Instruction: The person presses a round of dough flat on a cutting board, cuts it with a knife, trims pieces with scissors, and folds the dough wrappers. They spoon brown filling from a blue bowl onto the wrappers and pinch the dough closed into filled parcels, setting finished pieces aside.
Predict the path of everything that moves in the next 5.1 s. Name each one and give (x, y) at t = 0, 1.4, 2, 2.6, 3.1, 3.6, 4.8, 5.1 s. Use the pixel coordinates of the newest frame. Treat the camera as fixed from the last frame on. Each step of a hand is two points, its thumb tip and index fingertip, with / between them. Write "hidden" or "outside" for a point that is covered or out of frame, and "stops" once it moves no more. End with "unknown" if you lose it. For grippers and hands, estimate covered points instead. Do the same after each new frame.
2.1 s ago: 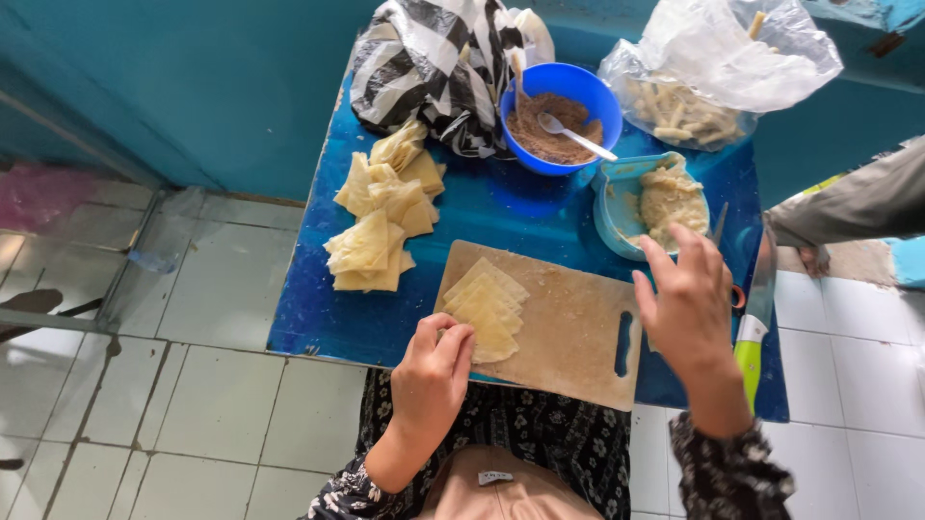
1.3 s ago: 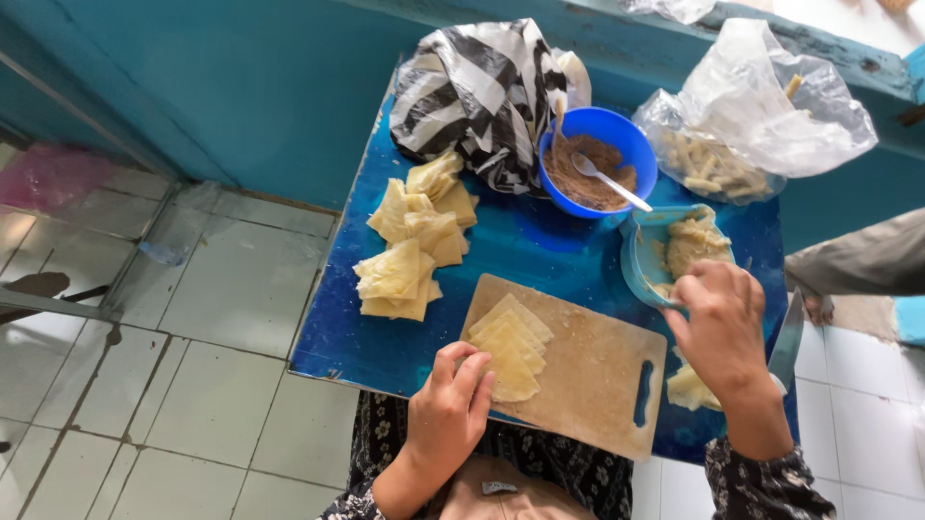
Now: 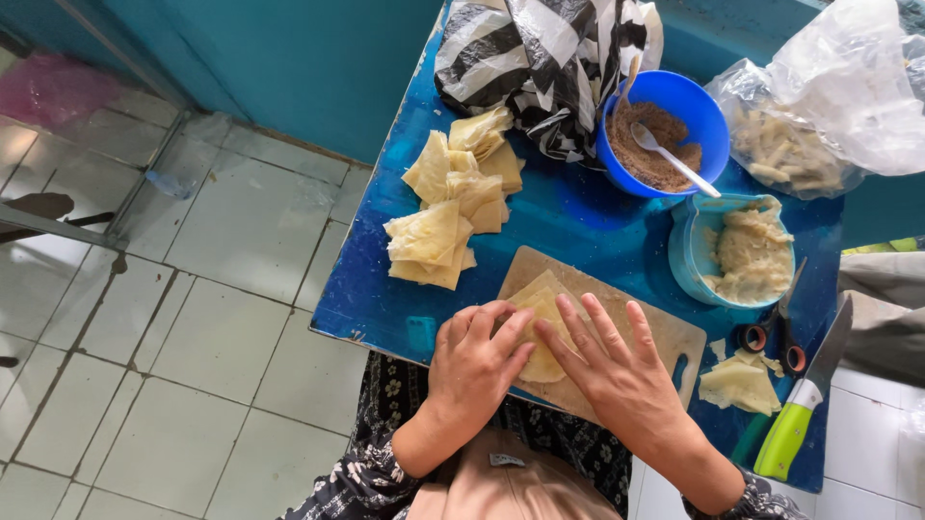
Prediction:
right hand: (592, 363)/(539, 319) (615, 326)/(575, 293) (721, 315)/(721, 304) (721, 311)/(729, 303) (633, 329)/(595, 295) (606, 307)/(569, 269) (698, 345)/(701, 318) (720, 321)/(716, 307)

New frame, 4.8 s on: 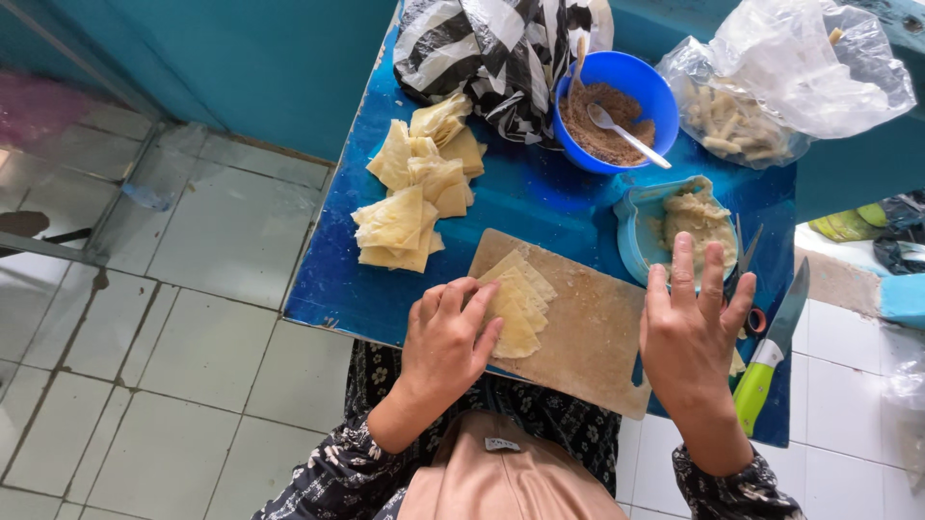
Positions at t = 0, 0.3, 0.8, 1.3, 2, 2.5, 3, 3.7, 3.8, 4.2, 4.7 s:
blue bowl of brown filling: (616, 111) (616, 111) (616, 111) (616, 111) (616, 111) (616, 111) (617, 112) (592, 169) stops
white plastic spoon: (627, 134) (627, 134) (627, 134) (627, 134) (627, 134) (627, 134) (616, 127) (612, 180) (611, 179) (608, 169) (643, 194)
triangular dough wrapper: (515, 331) (515, 331) (515, 331) (512, 332) (569, 351) (594, 355) (591, 349) (596, 340) (596, 340) (591, 340) (583, 342)
left hand: (498, 321)/(494, 282) (499, 326)/(495, 287) (490, 310)/(486, 291) (497, 303)/(487, 302) (502, 318)/(499, 311) (585, 365)/(577, 361) (578, 357)/(581, 338) (581, 342)/(585, 325) (581, 342)/(587, 327) (576, 342)/(582, 326) (569, 337)/(572, 320)
right hand: (655, 302)/(656, 276) (676, 280)/(672, 266) (604, 326)/(620, 310) (553, 373)/(539, 349) (613, 385)/(598, 359) (704, 290)/(711, 277) (619, 171)/(615, 125) (646, 197)/(660, 186) (649, 187)/(654, 180) (645, 154)/(628, 159) (720, 186)/(692, 188)

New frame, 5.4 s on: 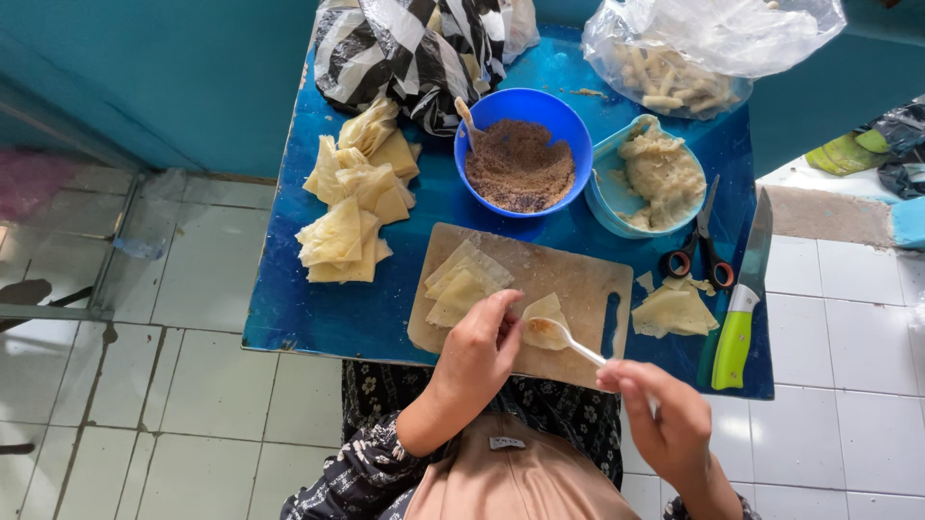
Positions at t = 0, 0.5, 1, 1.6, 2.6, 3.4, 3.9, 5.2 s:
white plastic spoon: (578, 347) (578, 343) (513, 175) (521, 173) stops
triangular dough wrapper: (543, 322) (548, 323) (551, 324) (545, 316) (543, 309) (547, 310) (538, 320) (530, 306)
left hand: (518, 325)/(517, 293) (528, 326)/(525, 293) (531, 329)/(532, 313) (533, 319)/(522, 316) (526, 339)/(528, 326) (535, 323)/(525, 317) (524, 333)/(528, 314) (461, 286)/(438, 243)
right hand: (626, 381)/(618, 365) (608, 393)/(608, 376) (543, 185)/(542, 145) (566, 328)/(572, 326) (551, 327)/(553, 322) (554, 323)/(561, 313) (540, 337)/(546, 330) (536, 316)/(536, 294)

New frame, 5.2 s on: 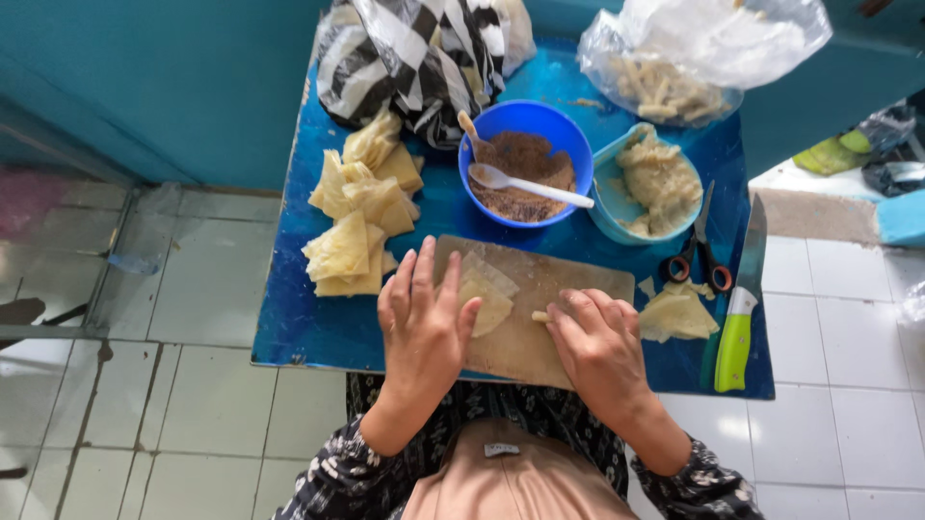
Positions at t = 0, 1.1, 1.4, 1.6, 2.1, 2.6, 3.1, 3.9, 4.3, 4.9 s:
white plastic spoon: (529, 186) (529, 186) (529, 186) (529, 186) (531, 187) (517, 176) (547, 178) (596, 361) (584, 335) (550, 182)
triangular dough wrapper: (488, 306) (458, 306) (513, 315) (527, 321) (551, 333) (541, 331) (541, 334) (552, 337) (552, 332) (550, 325)
left hand: (476, 299)/(453, 258) (453, 285)/(448, 279) (450, 286)/(447, 280) (467, 306)/(465, 285) (533, 334)/(523, 324) (523, 338)/(510, 330) (522, 340)/(513, 330) (524, 333)/(519, 329) (533, 335)/(529, 332) (537, 331)/(534, 328)
right hand: (550, 326)/(550, 304) (514, 328)/(496, 309) (567, 352)/(555, 336) (581, 367)/(564, 338) (563, 200)/(571, 184) (524, 171)/(517, 169) (586, 165)/(564, 170) (619, 382)/(611, 364) (604, 367)/(604, 357) (603, 237)/(613, 228)

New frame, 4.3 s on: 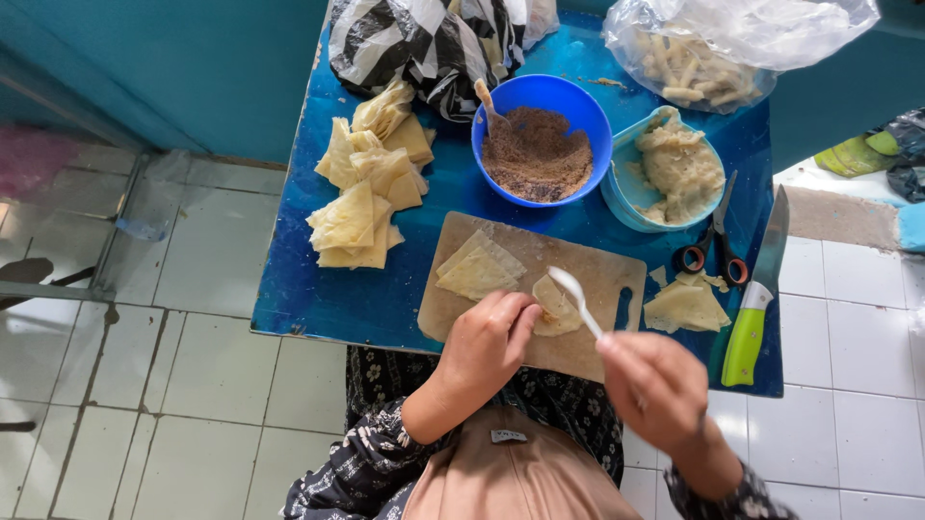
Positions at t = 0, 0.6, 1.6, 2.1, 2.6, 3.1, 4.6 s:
white plastic spoon: (588, 316) (562, 155) stops
triangular dough wrapper: (555, 308) (554, 306) (544, 302) (543, 295) stops
left hand: (535, 314)/(531, 310) (539, 310)/(536, 307) (536, 315)/(542, 298) (531, 329)/(532, 313) (534, 309)/(527, 303) (533, 301)/(522, 295) (525, 311)/(539, 265)
right hand: (606, 349)/(607, 337) (615, 214)/(625, 205) (558, 316)/(558, 305) (556, 314)/(559, 304) (555, 310)/(558, 301) (551, 315)/(550, 298) (560, 309)/(563, 270)

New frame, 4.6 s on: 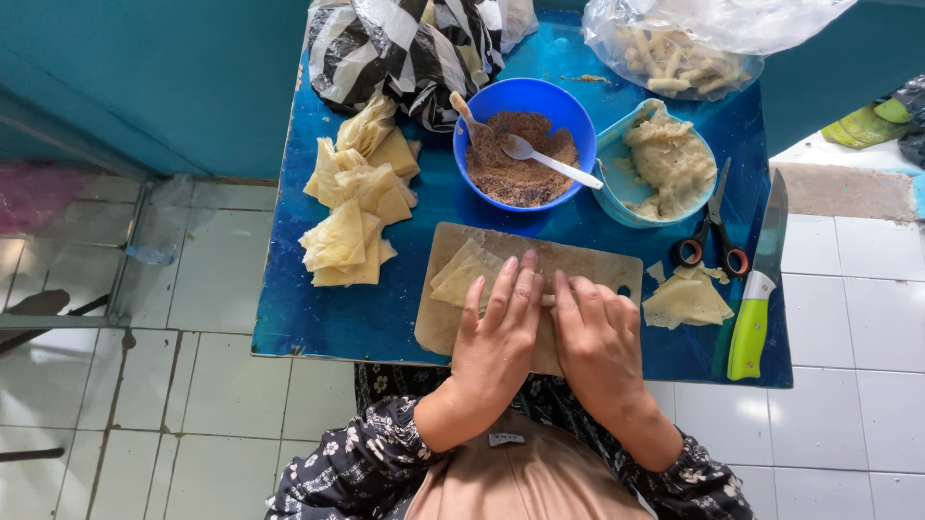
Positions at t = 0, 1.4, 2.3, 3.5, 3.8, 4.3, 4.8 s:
white plastic spoon: (551, 162) (551, 162) (551, 162) (533, 144) (535, 142) (541, 149) (545, 162)
triangular dough wrapper: (465, 276) (465, 274) (547, 322) (542, 321) (537, 321) stops
left hand: (525, 319)/(535, 273) (453, 250)/(441, 232) (526, 324)/(513, 318) (528, 325)/(517, 310) (514, 323)/(510, 309) (511, 323)/(503, 314) (511, 323)/(493, 321)
right hand: (559, 316)/(559, 276) (505, 317)/(482, 289) (603, 204)/(620, 173) (543, 131)/(548, 125) (546, 132)/(542, 129) (579, 125)/(561, 136) (579, 140)/(561, 148)

